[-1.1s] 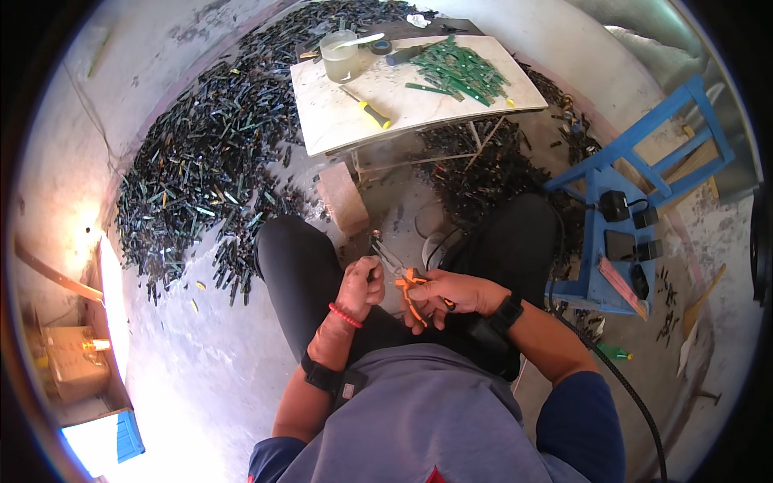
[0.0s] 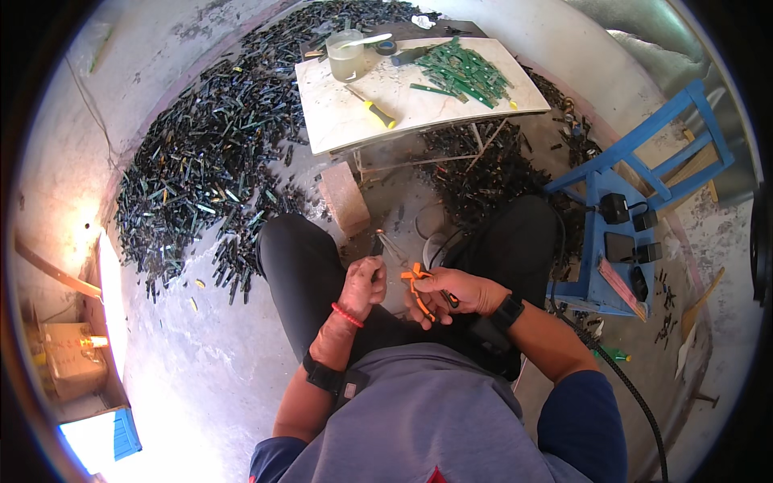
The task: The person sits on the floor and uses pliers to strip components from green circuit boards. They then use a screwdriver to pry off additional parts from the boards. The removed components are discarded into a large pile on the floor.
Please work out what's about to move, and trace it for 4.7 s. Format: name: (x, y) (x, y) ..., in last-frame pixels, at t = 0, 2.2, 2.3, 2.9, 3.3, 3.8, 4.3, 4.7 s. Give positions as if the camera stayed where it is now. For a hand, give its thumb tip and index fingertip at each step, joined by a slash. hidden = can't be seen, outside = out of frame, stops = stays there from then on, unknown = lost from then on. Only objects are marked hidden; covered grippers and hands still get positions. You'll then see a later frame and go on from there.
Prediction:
orange-handled needle-nose pliers: (412, 273) (406, 270) (406, 270) (407, 271) (418, 267) (431, 259) stops
right hand: (417, 282)/(412, 305) (411, 284)/(415, 303) (410, 286)/(415, 303) (412, 290)/(414, 296) (426, 285)/(425, 296) (444, 276)/(455, 286) (450, 274)/(463, 277) (448, 269)/(459, 272)

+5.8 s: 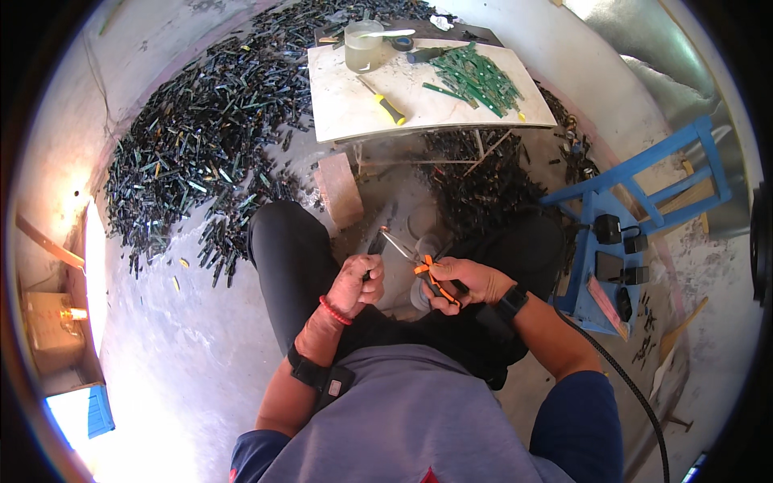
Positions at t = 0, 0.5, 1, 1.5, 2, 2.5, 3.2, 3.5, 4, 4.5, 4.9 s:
orange-handled needle-nose pliers: (423, 264) (417, 256) (417, 240) (420, 237) (415, 237) (411, 241) (403, 263) (403, 267) (404, 265) (408, 256) (407, 254)
right hand: (431, 264)/(428, 292) (426, 272)/(425, 259) (433, 259)/(436, 227) (439, 250)/(441, 216) (433, 244)/(436, 216) (432, 244)/(430, 226) (408, 278)/(413, 272) (407, 291)/(414, 294) (410, 288)/(406, 283) (417, 275)/(419, 257) (417, 273)/(421, 260)

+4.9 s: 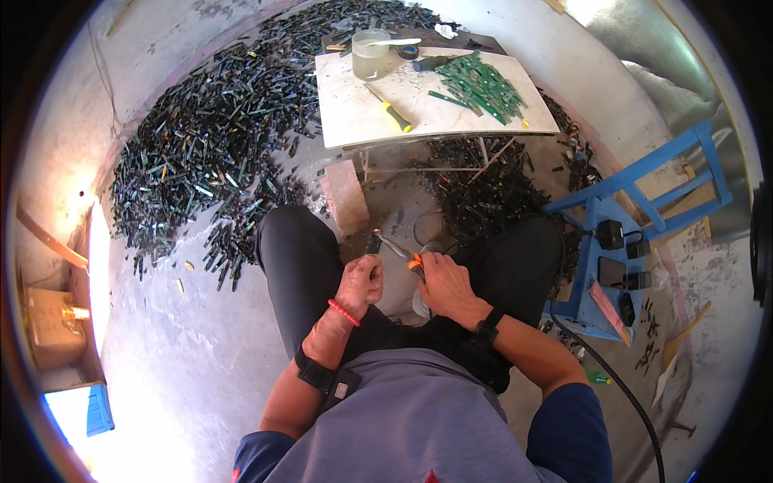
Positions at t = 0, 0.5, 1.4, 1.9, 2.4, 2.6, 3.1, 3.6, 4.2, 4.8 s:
orange-handled needle-nose pliers: (413, 260) (410, 259) (406, 254) (403, 264) (415, 261) (426, 252) (410, 268) (404, 266) (398, 270) (401, 272)
left hand: (375, 255)/(373, 273) (377, 256)/(375, 273) (377, 254)/(374, 269) (374, 254)/(371, 271) (372, 251)/(372, 271) (373, 251)/(372, 271) (376, 254)/(373, 271) (376, 259)/(373, 273) (391, 273)/(385, 268) (382, 258)/(377, 266)
right hand: (423, 279)/(427, 265) (419, 280)/(425, 266) (418, 264)/(423, 255) (416, 290)/(411, 285) (431, 279)/(417, 288) (439, 272)/(417, 277) (420, 291)/(420, 280) (412, 288)/(418, 275) (399, 302)/(398, 304) (405, 297)/(405, 305)

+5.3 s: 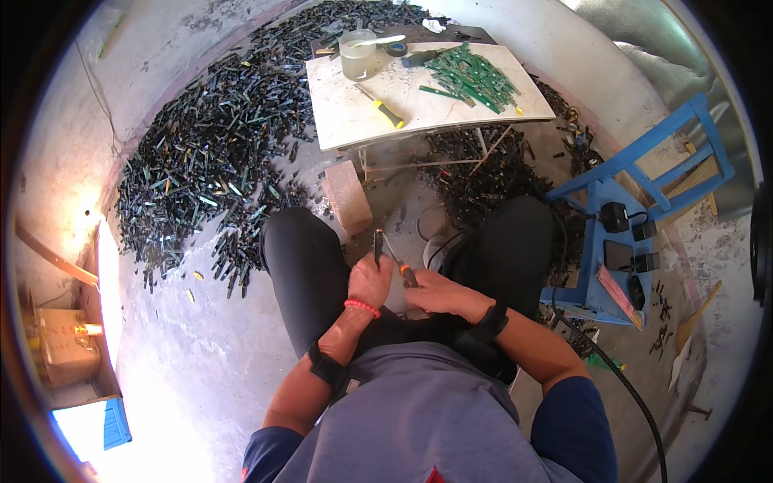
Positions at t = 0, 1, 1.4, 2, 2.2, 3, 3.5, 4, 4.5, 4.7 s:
orange-handled needle-nose pliers: (402, 267) (399, 264) (399, 264) (399, 262) (400, 265) (418, 242) (406, 267) stops
right hand: (408, 297)/(417, 301) (407, 292)/(414, 283) (408, 294)/(416, 298) (407, 291)/(414, 295) (406, 294)/(409, 297) (430, 257)/(431, 243) (415, 289)/(416, 280) (408, 290)/(417, 277) stops

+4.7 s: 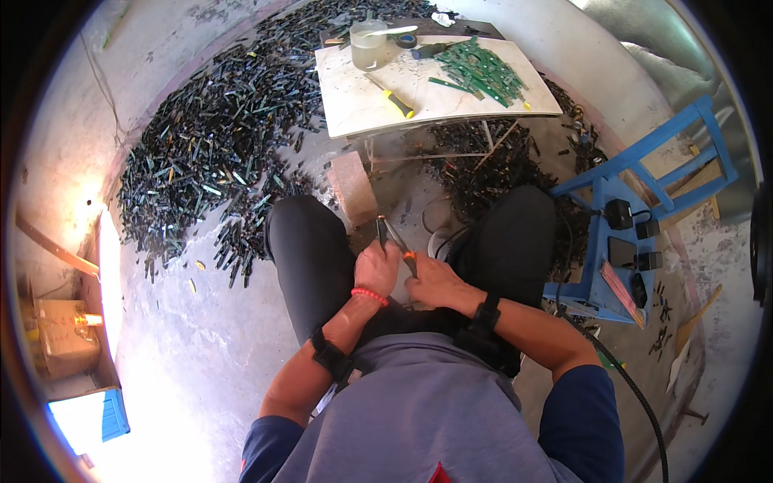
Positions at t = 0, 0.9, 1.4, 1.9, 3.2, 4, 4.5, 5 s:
orange-handled needle-nose pliers: (407, 254) (410, 260) (417, 258) (420, 257) (424, 263) (424, 258) stops
right hand: (411, 279)/(420, 267) (422, 284)/(407, 286) (426, 276)/(410, 287) (427, 261)/(418, 285) (431, 275)/(422, 291) (431, 265)/(420, 289) stops

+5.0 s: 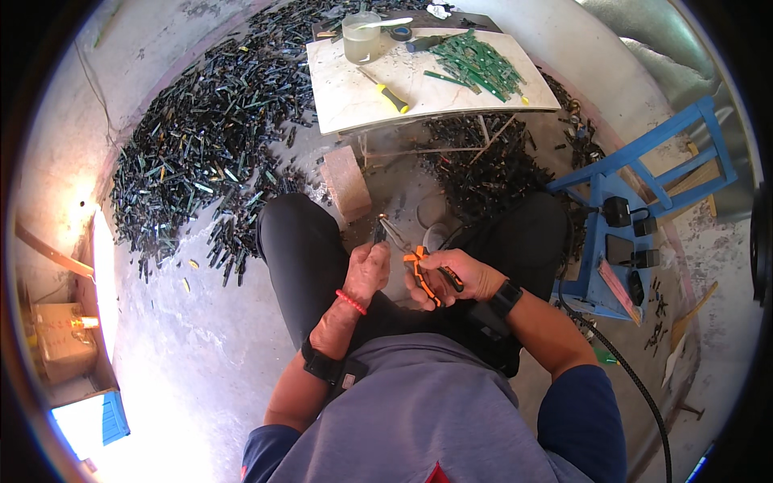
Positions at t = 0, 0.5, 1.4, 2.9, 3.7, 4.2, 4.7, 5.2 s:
right hand: (424, 259)/(412, 286) (417, 257)/(402, 282) (422, 274)/(414, 283) (427, 264)/(433, 248) (417, 273)/(424, 260) (409, 278)/(419, 264) (417, 271)/(418, 260) (424, 283)/(405, 289)

